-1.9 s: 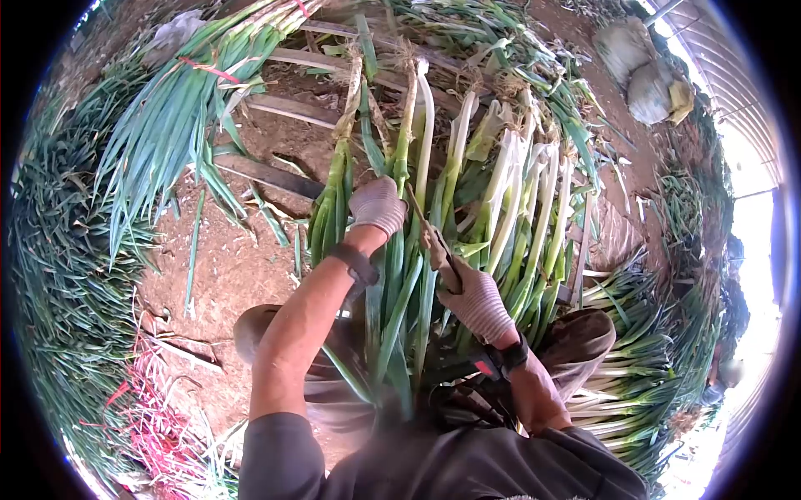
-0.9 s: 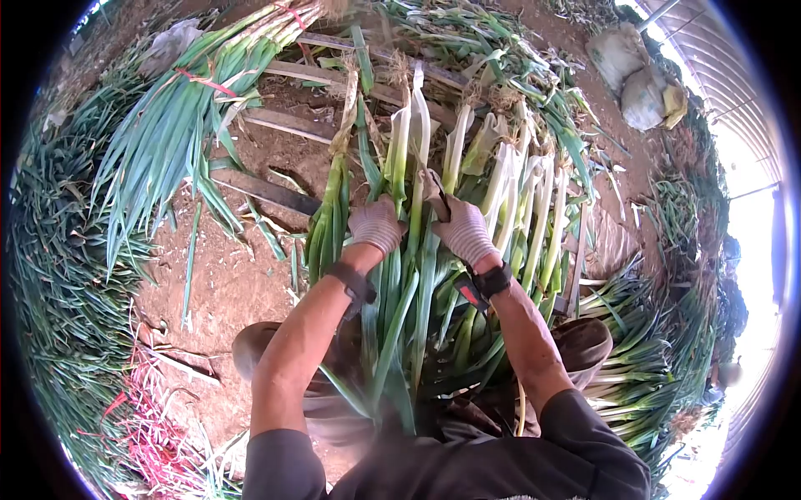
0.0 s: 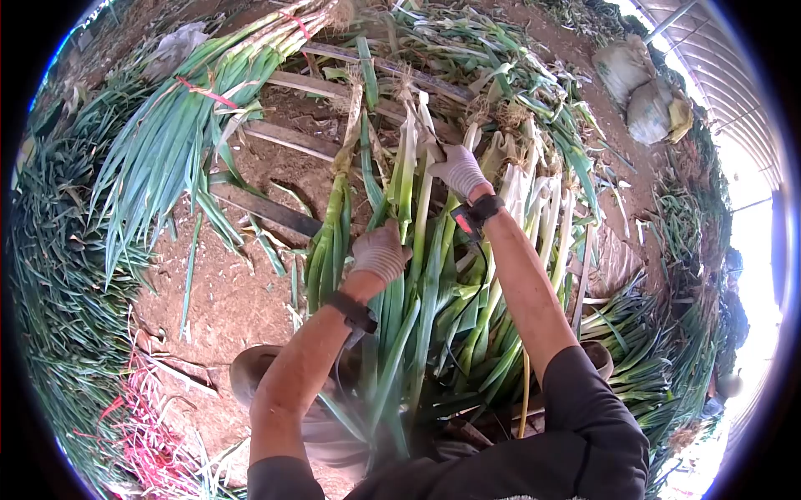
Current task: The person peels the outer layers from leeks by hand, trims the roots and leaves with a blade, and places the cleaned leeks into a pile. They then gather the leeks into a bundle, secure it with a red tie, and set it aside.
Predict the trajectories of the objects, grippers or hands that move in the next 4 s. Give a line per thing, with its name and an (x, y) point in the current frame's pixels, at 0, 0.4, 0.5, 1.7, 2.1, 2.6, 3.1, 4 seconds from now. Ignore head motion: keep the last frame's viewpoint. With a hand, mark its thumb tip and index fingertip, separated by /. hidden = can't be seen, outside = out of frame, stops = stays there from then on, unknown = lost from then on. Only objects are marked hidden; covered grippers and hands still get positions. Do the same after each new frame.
narrow metal peeling tool with hose: (433, 147) (452, 214) (445, 228) (459, 265) (443, 281) (427, 298) (428, 297) (421, 315)
long leek with green leaves: (403, 212) (429, 245) (429, 250) (416, 242) stops
leek with loose outer sheath: (380, 157) (380, 157) (380, 157) (397, 211) (385, 226) (378, 240) (379, 230) (380, 238)
left hand: (405, 250)/(389, 234) (441, 290)/(435, 277) (445, 297)/(440, 287) (391, 229)/(386, 212) (400, 261)/(396, 250) (403, 285)/(400, 277) (376, 249)/(368, 231) (388, 260)/(367, 251)
right hand: (431, 169)/(441, 162) (456, 250)/(462, 230) (454, 265)/(459, 242) (455, 308)/(465, 272) (445, 325)/(454, 294) (443, 340)/(448, 313) (435, 336)/(443, 311) (431, 353)/(436, 328)

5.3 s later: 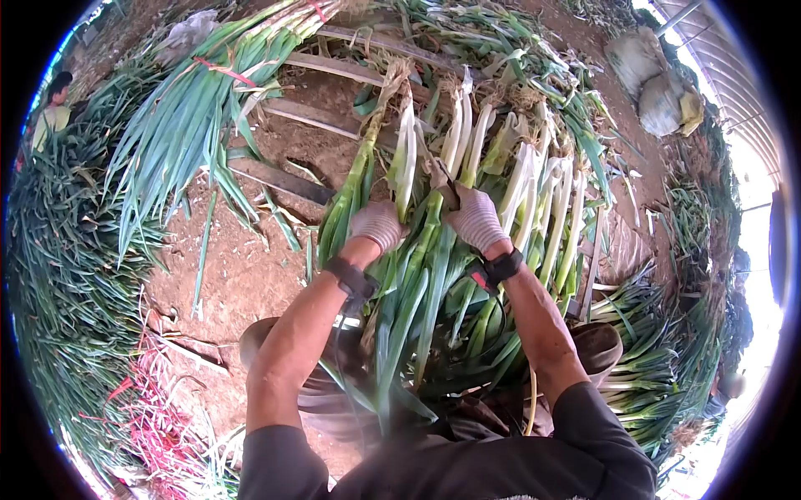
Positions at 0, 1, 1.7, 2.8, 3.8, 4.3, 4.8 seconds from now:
narrow metal peeling tool with hose: (442, 181) (433, 134) (426, 194) (406, 216) (398, 131) (403, 117) (414, 123)
leek with dry brown sheath: (357, 172) (357, 172) (354, 181) (374, 183) (376, 184) (367, 177) (372, 170)
left hand: (409, 228)/(391, 219) (404, 236)/(389, 226) (376, 201)/(364, 201) (373, 196)/(355, 192) (372, 198)/(360, 187) (358, 198)/(346, 182) (362, 185)/(359, 181)
right hand: (447, 213)/(455, 197) (427, 152)/(434, 145) (432, 234)/(438, 207) (411, 248)/(420, 229) (402, 148)/(409, 140) (402, 116)/(415, 124) (410, 143)/(421, 134)

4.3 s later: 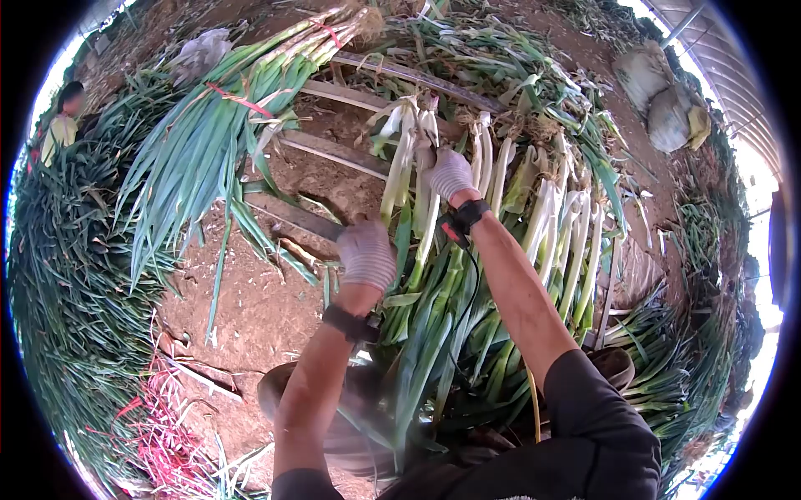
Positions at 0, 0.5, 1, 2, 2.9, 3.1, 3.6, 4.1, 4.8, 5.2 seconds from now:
narrow metal peeling tool with hose: (425, 155) (437, 162) (438, 165) (495, 304) (519, 297) (512, 293) (532, 242) (538, 231) (564, 312) (562, 318)
leek with loose outer sheath: (423, 250) (423, 250) (423, 230) (419, 235) hidden hidden hidden hidden hidden hidden
leek with dry brown sheath: (387, 212) (391, 207) (403, 226) (410, 229) hidden hidden hidden hidden hidden hidden
bunch of peeled leeks: hidden hidden hidden (415, 238) (426, 234) (430, 233) (446, 229) (438, 223) (441, 231) (437, 229)
left hand: (382, 243)/(369, 225) (386, 230)/(383, 225) (415, 253)/(409, 244) (424, 257)/(400, 225) (422, 243)/(417, 226) (429, 239)/(422, 221) (452, 239)/(440, 212) (446, 240)/(442, 210) (452, 250)/(439, 227) (450, 240)/(431, 223)
right hand: (425, 155)/(437, 163) (433, 184)/(443, 174) (440, 186)/(449, 177) (489, 349)/(496, 316) (512, 342)/(521, 316) (503, 334)/(513, 306) (522, 274)/(529, 265) (529, 261)/(529, 251) (554, 329)/(575, 314) (499, 241)/(498, 235)

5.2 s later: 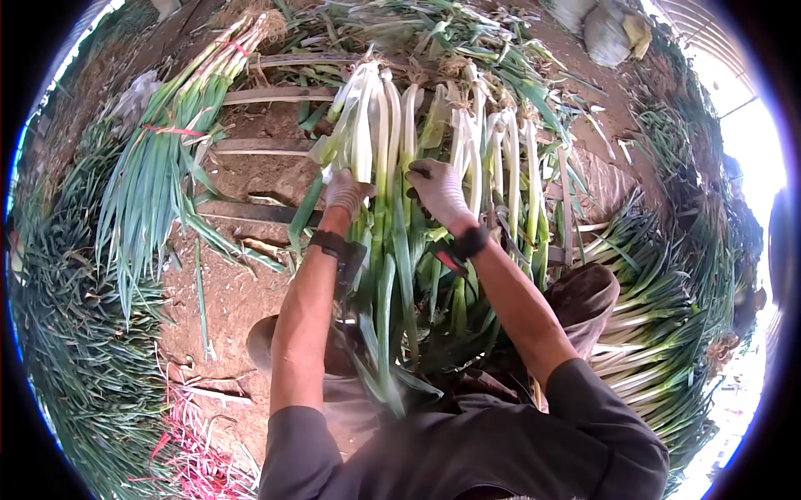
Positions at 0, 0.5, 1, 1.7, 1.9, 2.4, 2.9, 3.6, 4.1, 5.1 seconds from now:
peeled white-stemmed leek: (407, 181) (405, 185) (424, 154) (589, 67) (618, 77) hidden hidden hidden hidden hidden
bunch of peeled leeks: (362, 184) (371, 186) (372, 184) (361, 181) (362, 181) (375, 177) (382, 172) (434, 124) (464, 88) (649, 240)
left hand: (375, 190)/(356, 181) (381, 193)/(363, 182) (380, 193)/(362, 181) (378, 196)/(363, 182) (374, 190)/(359, 179) (378, 191)/(373, 180) (388, 174)/(377, 169) (454, 160)/(439, 128) (443, 148)/(446, 116) (531, 185)/(461, 74)
right hand: (410, 174)/(410, 169) (401, 185)/(406, 182) (405, 160)/(410, 163) (589, 17)/(579, 34) (594, 28)/(596, 38) (392, 152)/(404, 165) (380, 156)/(405, 163) (406, 121)/(458, 106) (432, 92)/(466, 44) (642, 268)/(671, 195)

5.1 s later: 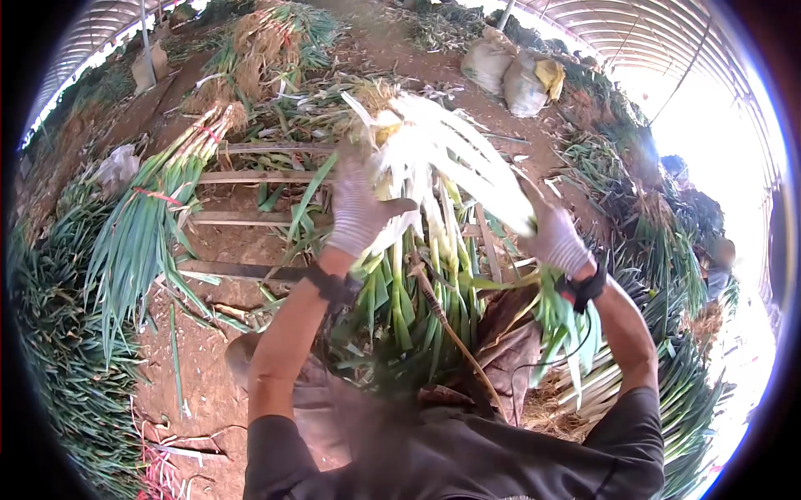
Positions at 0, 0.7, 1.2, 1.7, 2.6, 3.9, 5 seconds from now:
bunch of peeled leeks: (519, 215) (490, 297) (531, 281) (518, 305) (550, 298) (559, 296) (534, 291)
clump of leek peelings: (388, 187) (378, 228) (420, 207) (440, 224) (436, 230) (353, 83) hidden
left hand: (412, 202)/(349, 139) (363, 156)/(360, 156) (391, 166)/(398, 167) (446, 203)/(455, 197) (411, 213)/(434, 171) (367, 74)/(367, 70) (410, 217)/(426, 143)
right hand: (523, 238)/(526, 176) (490, 317)/(496, 256) (524, 300)/(523, 258) (511, 330)/(509, 288) (545, 318)/(540, 283) (552, 315)/(555, 285) (530, 310)/(533, 264)

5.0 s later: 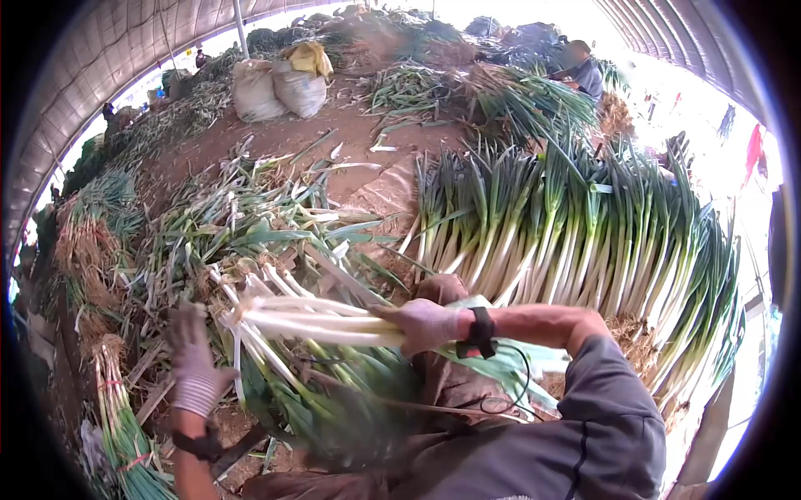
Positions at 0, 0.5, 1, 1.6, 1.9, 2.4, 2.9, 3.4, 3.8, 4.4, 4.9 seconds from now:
bunch of peeled leeks: (394, 329) (315, 338) (163, 332) (275, 402) (268, 405) (269, 400) (307, 411) (391, 299) (620, 261) (610, 254) (618, 245)
left hand: (241, 374)/(193, 308) (288, 420)/(263, 399) (262, 425)/(249, 412) (348, 431)/(344, 423) (358, 438)/(347, 421) (274, 388)/(292, 377) (271, 425)/(283, 406) (268, 301)/(291, 270) (389, 307)/(376, 280) (250, 397)/(246, 393) (262, 402)/(264, 399)
right hand: (405, 350)/(371, 305) (322, 341)/(283, 347) (170, 308)/(131, 310) (312, 443)/(324, 439) (328, 434)/(331, 433) (341, 434)/(335, 417) (411, 371)/(383, 361) (485, 299)/(462, 271) (599, 293)/(619, 279) (591, 293)/(609, 271) (584, 280)/(597, 264)

